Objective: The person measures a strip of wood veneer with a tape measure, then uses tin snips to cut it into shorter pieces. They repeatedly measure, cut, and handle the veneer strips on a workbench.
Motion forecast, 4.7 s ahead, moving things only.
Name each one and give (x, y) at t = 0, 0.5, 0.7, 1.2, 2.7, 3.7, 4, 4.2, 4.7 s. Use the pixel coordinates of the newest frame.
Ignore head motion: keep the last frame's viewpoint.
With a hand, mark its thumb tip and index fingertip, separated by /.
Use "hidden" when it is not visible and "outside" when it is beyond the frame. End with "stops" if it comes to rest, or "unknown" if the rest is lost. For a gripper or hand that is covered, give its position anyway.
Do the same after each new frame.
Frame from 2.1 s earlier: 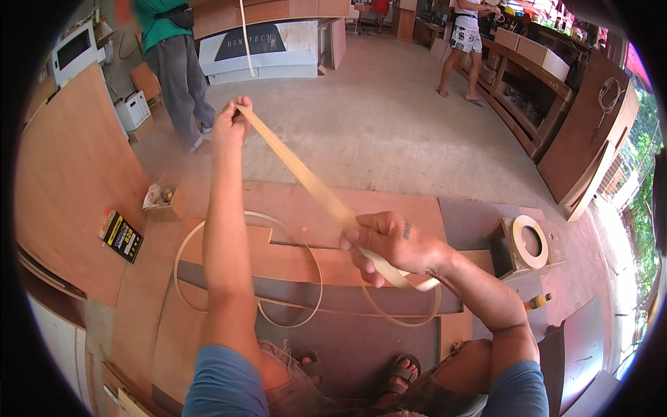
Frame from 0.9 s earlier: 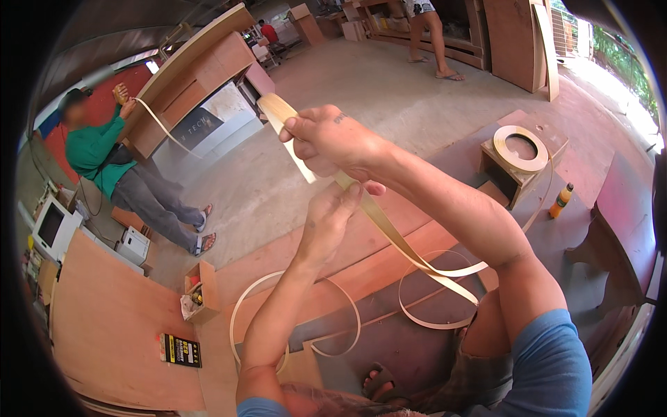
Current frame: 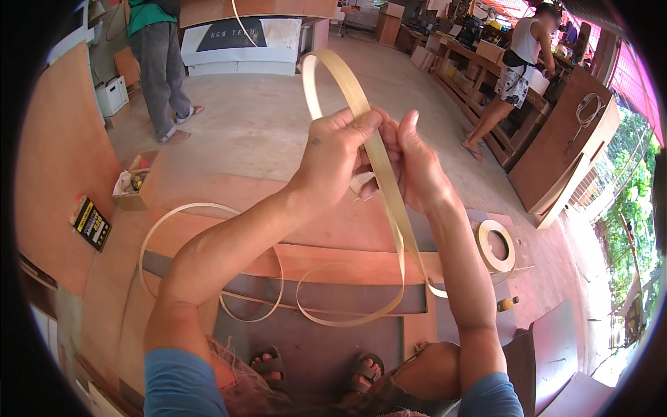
long pale wood veneer strips: (386, 182) (389, 203) (399, 213) (359, 159) (276, 103) (278, 162) (272, 146) (286, 182) (283, 203)
left hand: (375, 113)/(388, 120) (334, 88)/(344, 92) (327, 83)/(337, 88) (303, 85)/(314, 86) (164, 67)/(173, 54) (223, 64)/(227, 62) (210, 57)/(212, 54) (161, 94)/(165, 88) (130, 149)/(136, 144)
right hand: (407, 107)/(362, 112) (365, 145)/(345, 168) (370, 146)/(350, 178) (369, 168)/(360, 196) (343, 134)/(349, 151) (301, 183)/(284, 187) (285, 166)/(283, 183) (330, 208)/(332, 224) (370, 225)/(376, 239)

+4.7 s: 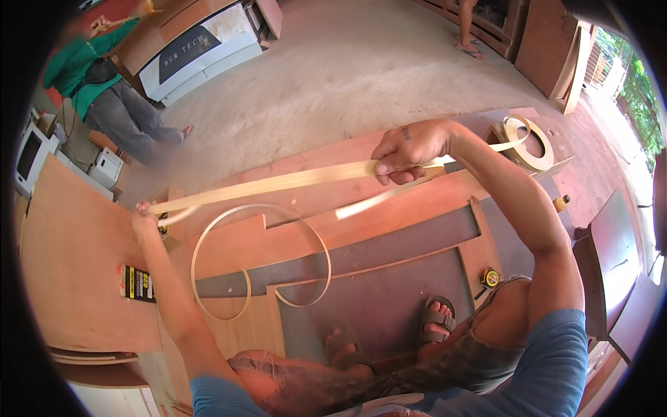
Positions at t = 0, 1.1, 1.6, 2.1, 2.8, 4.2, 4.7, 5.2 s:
long pale wood veneer strips: (292, 180) (336, 154) (317, 161) (319, 239) (311, 276) (407, 261) (405, 278) (406, 270)
left hand: (138, 204)/(141, 198) (311, 169)/(313, 145) (255, 186)/(255, 170) (347, 204)/(342, 179) (366, 200)/(358, 215) (459, 205)/(459, 224) (454, 208)/(457, 222) (472, 181)/(476, 190)
right hand: (378, 171)/(392, 182) (381, 155)/(393, 165) (407, 151)/(413, 159) (365, 209)/(376, 207) (388, 203)/(399, 205) (427, 251)/(426, 253) (436, 258)/(436, 256) (422, 262)/(423, 262)

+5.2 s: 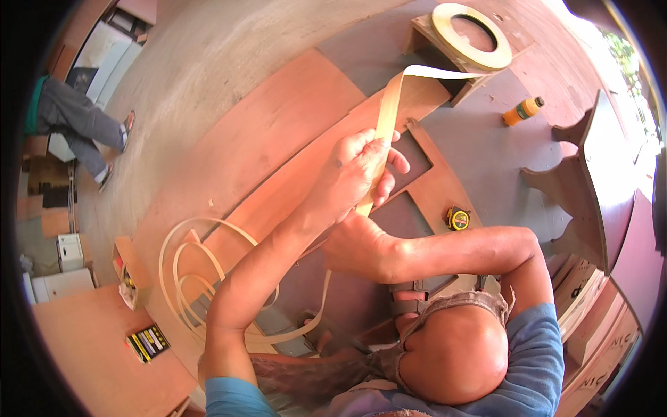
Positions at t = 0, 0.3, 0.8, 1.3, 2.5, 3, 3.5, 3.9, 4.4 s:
long pale wood veneer strips: (325, 290) (322, 304) (347, 233) (337, 256) (350, 253) (323, 269) (310, 281) (303, 276) (309, 280)
left hand: (387, 135)/(399, 142) (386, 143)/(393, 157) (385, 158)/(391, 170) (368, 154)/(370, 166) (374, 159)/(381, 165) (379, 166)/(372, 173) (369, 173)/(368, 186) (367, 178)/(364, 188) (374, 185)/(372, 195)
right hand: (353, 251)/(355, 249) (334, 272)/(332, 270) (327, 294)/(329, 281) (398, 260)/(392, 244) (397, 161)/(390, 151) (382, 165)/(379, 164) (451, 230)/(476, 214) (465, 308)/(503, 289) (469, 298)/(502, 285)

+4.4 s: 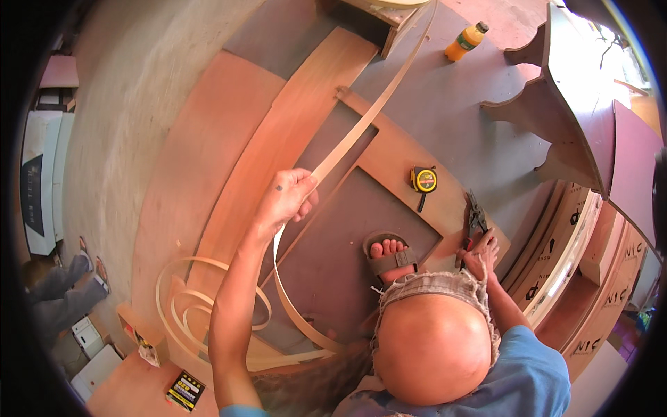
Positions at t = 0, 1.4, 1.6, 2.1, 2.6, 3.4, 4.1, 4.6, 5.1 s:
long pale wood veneer strips: (283, 297) (280, 314) (280, 308) (277, 306) (281, 302) (206, 289) (243, 302) (248, 323) (243, 321)
red and black handled tin snips: (475, 226) (372, 220) (372, 214) (377, 216) (377, 218) (423, 222) (469, 227) stops
left hand: (316, 177)/(318, 187) (317, 182)/(320, 183) (318, 178)/(322, 180) (323, 179)/(326, 182) (320, 182)/(325, 184) (216, 192)/(222, 193) (179, 301)/(183, 302) (179, 338)/(180, 338) (179, 335)/(181, 334)
right hand: (463, 252)/(494, 229) (398, 252)/(389, 248) (399, 245)/(394, 243) (396, 244)/(396, 242) (393, 241)/(393, 238) (438, 256)/(441, 214) (448, 184)/(446, 164) (359, 55)/(358, 39) (331, 64)/(328, 45)

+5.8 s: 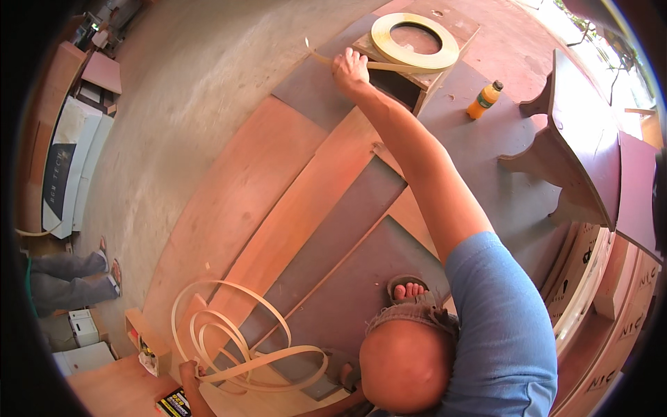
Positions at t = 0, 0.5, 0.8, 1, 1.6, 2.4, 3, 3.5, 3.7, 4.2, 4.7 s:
long pale wood veneer strips: (255, 362) (267, 378) (268, 383) (264, 378) (261, 364) (270, 378) (269, 365) (270, 371) (268, 370) (217, 341) (233, 305)
yellow and black tape measure: (445, 229) (445, 229) (445, 229) (445, 229) (445, 229) (445, 229) (445, 229) (445, 229) (445, 229) (443, 224) (581, 128)
left hand: (193, 362)/(194, 362) (199, 380)/(201, 381) (203, 386)/(202, 386) (203, 379)/(201, 379) (197, 366)/(195, 365) (208, 385)/(211, 388) (203, 369)/(206, 373) (191, 373)/(194, 376) (185, 377)/(188, 378) (151, 362)/(156, 363) (126, 302)/(128, 306)
right hand: (338, 66)/(342, 61) (348, 38)/(349, 35) (356, 33)/(358, 28) (346, 29)/(350, 16) (383, 58)/(402, 30) (371, 40)/(392, 15) (370, 30)/(400, 14) (403, 160)/(395, 140) (408, 122)/(403, 101) (432, 252)/(435, 224) (569, 133)/(587, 115)

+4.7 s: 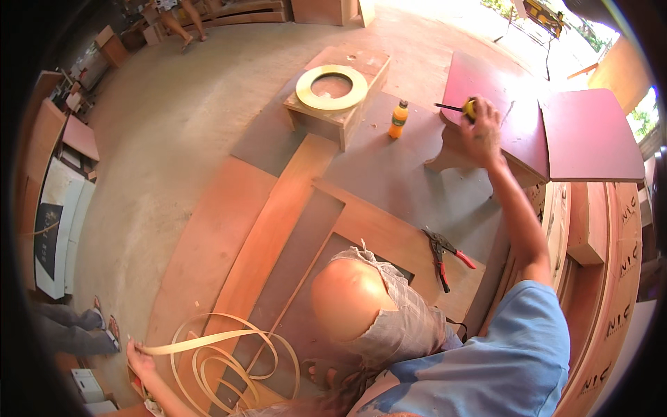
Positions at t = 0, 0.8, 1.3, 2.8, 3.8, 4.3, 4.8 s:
long pale wood veneer strips: (224, 337) (227, 325) (225, 318) (190, 326) (235, 316) (228, 315) (150, 395)
red and black handled tin snips: (442, 251) (442, 251) (442, 251) hidden (436, 230) (500, 98) (222, 188)
yellow and black tape measure: (472, 108) (491, 107) (426, 61) (334, 86) stops
left hand: (128, 338)/(130, 342) (126, 337)/(120, 323) (144, 334)/(139, 325) (111, 336)/(108, 327) (157, 305)/(163, 308) (162, 305)/(170, 309) (181, 250)/(186, 229)
right hand: (465, 118)/(475, 96) (439, 122)/(444, 101) (414, 65)/(429, 53) (423, 225)/(416, 204) (436, 251)/(447, 220) (504, 112)/(490, 102) (220, 271)/(209, 227)

